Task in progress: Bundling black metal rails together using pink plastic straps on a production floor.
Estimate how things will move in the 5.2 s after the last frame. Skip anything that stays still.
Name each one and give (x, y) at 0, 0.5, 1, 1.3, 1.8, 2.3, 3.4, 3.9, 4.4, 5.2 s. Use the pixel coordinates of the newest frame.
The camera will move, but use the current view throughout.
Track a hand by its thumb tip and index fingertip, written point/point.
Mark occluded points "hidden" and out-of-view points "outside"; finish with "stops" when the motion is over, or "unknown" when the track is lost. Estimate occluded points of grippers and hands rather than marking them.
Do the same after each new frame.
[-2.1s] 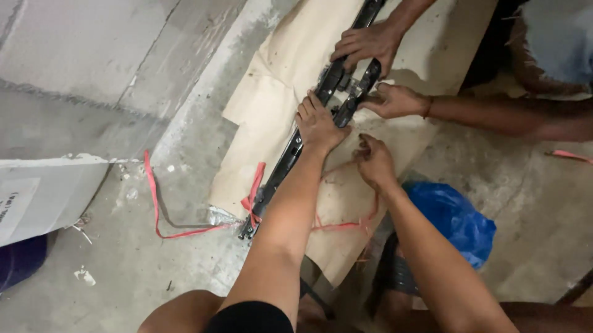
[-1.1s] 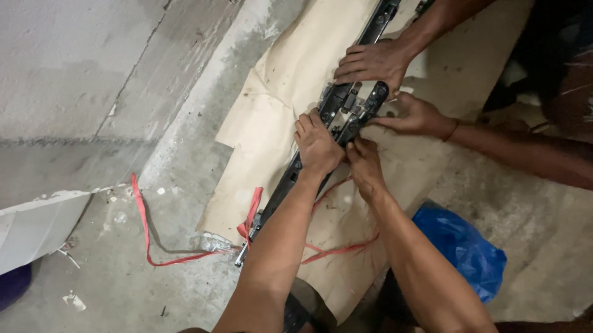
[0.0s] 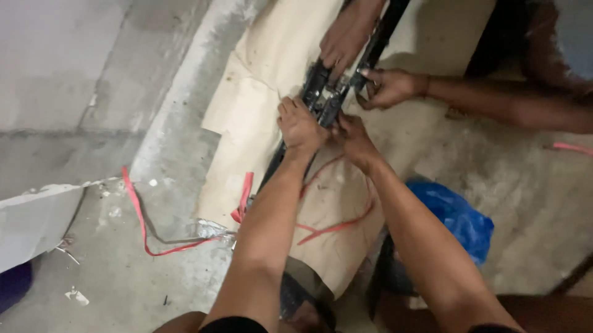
left hand: (334, 127)/(301, 102) (340, 135)/(304, 105) stops
right hand: (338, 132)/(338, 119) (348, 163)/(348, 157) stops

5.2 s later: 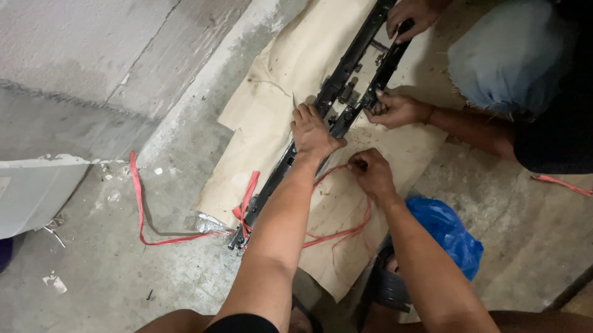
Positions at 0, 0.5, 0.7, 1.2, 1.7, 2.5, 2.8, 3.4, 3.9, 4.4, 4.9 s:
bundle of black metal rails: (322, 122) (320, 122) (320, 123) (317, 127) (321, 129) (325, 130) (323, 126) (317, 131) stops
pink plastic strap: (369, 206) (369, 206) (369, 207) (365, 200) (374, 197) (374, 198) (373, 192) (372, 203) (369, 200) (366, 199) (345, 192)
left hand: (345, 143)/(309, 106) (342, 139)/(309, 107) (342, 141)/(312, 104) (341, 134)/(310, 113) (345, 151)/(307, 111) (276, 238)/(245, 207) (276, 247)/(242, 217) (278, 242)/(254, 216) (279, 239)/(256, 215) (278, 239)/(253, 215) (283, 239)/(259, 213)
right hand: (350, 167)/(353, 161) (349, 166)/(351, 163) (349, 165)/(353, 162) (375, 149)/(373, 146) (403, 147)/(402, 146) (391, 164)/(391, 156) (390, 165)/(392, 160) (383, 173)/(384, 168) (377, 172)/(376, 166) (372, 172)/(374, 172) (352, 146)/(355, 145)

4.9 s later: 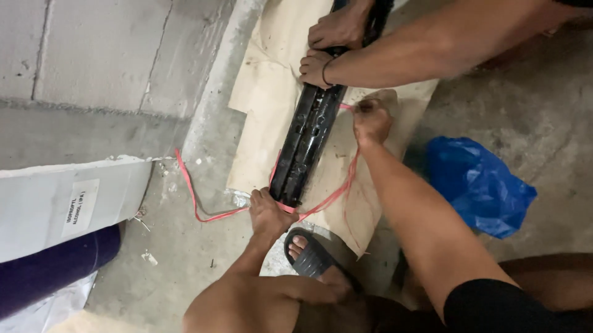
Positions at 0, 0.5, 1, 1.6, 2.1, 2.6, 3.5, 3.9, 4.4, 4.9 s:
pink plastic strap: (356, 157) (344, 155) (347, 152) (349, 151) (335, 100) (342, 101) (304, 90) (307, 96) (310, 99) (309, 101)
left hand: (295, 211)/(268, 189) (296, 208)/(269, 187) (273, 112)/(282, 100) (285, 75)/(288, 65) (245, 34)/(249, 35) (295, 88)/(292, 82) (276, 86)/(266, 78) (281, 86)/(282, 90) (284, 90)/(273, 82) (286, 88)/(283, 78)
right hand: (356, 106)/(360, 105) (349, 101)/(348, 97) (350, 105)/(349, 101) (347, 111)/(344, 101) (345, 106)/(347, 104) (349, 108)/(350, 117) (293, 69)/(300, 67) (268, 75)/(274, 72) (265, 62)/(273, 65) (270, 58)/(281, 69)

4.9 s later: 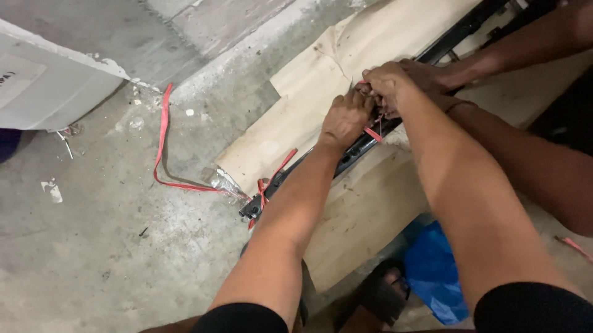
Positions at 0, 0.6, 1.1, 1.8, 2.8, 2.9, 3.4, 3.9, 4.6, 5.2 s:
pink plastic strap: (372, 133) (373, 126) (382, 122) (375, 116) (385, 115) (383, 118) (377, 116) (384, 119) (379, 115) (377, 116)
left hand: (363, 109)/(366, 98) (355, 103)/(358, 107) (370, 106)/(367, 101) (371, 109)/(363, 114) (370, 96)/(371, 105) (373, 98)/(373, 98) (372, 127)/(369, 118) (358, 137)/(375, 117) (352, 125)/(360, 109) (353, 127)/(357, 94)
right hand: (362, 72)/(364, 87) (368, 111)/(370, 106) (370, 90)/(384, 90) (346, 47)/(362, 59) (375, 31)/(381, 44) (380, 34)/(385, 45) (370, 43)/(375, 49) (362, 36)/(375, 46) (381, 126)/(427, 91) (371, 136)/(401, 92)

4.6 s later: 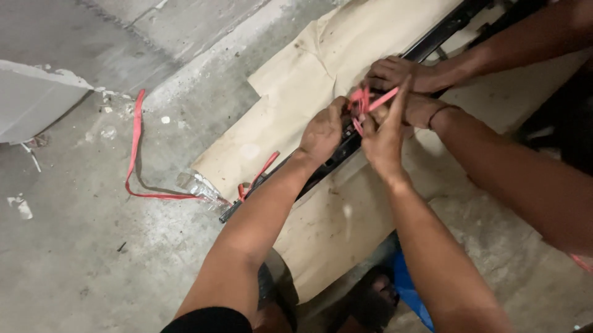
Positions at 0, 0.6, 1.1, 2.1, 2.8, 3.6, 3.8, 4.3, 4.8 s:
pink plastic strap: (362, 105) (359, 105) (348, 89) (354, 115) (348, 116) (344, 111) (357, 123) (355, 126) (348, 117)
left hand: (336, 115)/(343, 99) (338, 118)/(340, 85) (337, 113)/(336, 85) (334, 118)/(347, 105) (330, 97)/(335, 98) (322, 105)/(327, 111) (331, 119)/(336, 118) (342, 128)/(351, 108) (335, 113)/(344, 95)
right hand: (364, 115)/(407, 79) (354, 125)/(382, 78) (349, 99)/(345, 85) (344, 86)/(343, 80) (345, 97)/(346, 90) (347, 90)/(356, 83) (353, 95)/(357, 88) (345, 98)/(355, 86) (372, 109)/(365, 92)

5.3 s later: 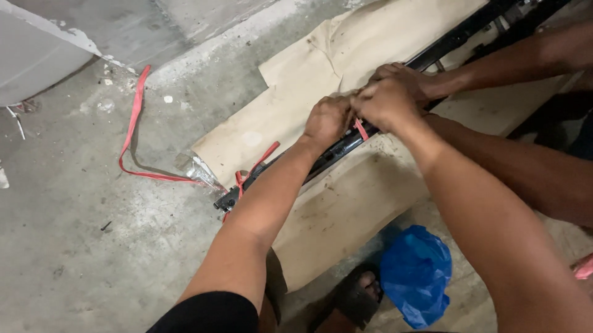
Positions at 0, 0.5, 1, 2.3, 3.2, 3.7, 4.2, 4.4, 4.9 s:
left hand: (351, 110)/(357, 95) (346, 112)/(353, 94) (350, 111)/(346, 84) (345, 124)/(356, 104) (343, 126)/(350, 111) (272, 144)/(270, 127) (258, 224)/(261, 203) (258, 217)/(254, 196) (277, 208)/(271, 194)
right hand: (357, 98)/(362, 103) (366, 104)/(365, 91) (362, 101)/(359, 97) (368, 83)/(367, 76) (365, 71)/(369, 56) (417, 280)/(397, 258) (434, 275)/(428, 253) (450, 264)/(447, 247) (450, 276)/(446, 256)

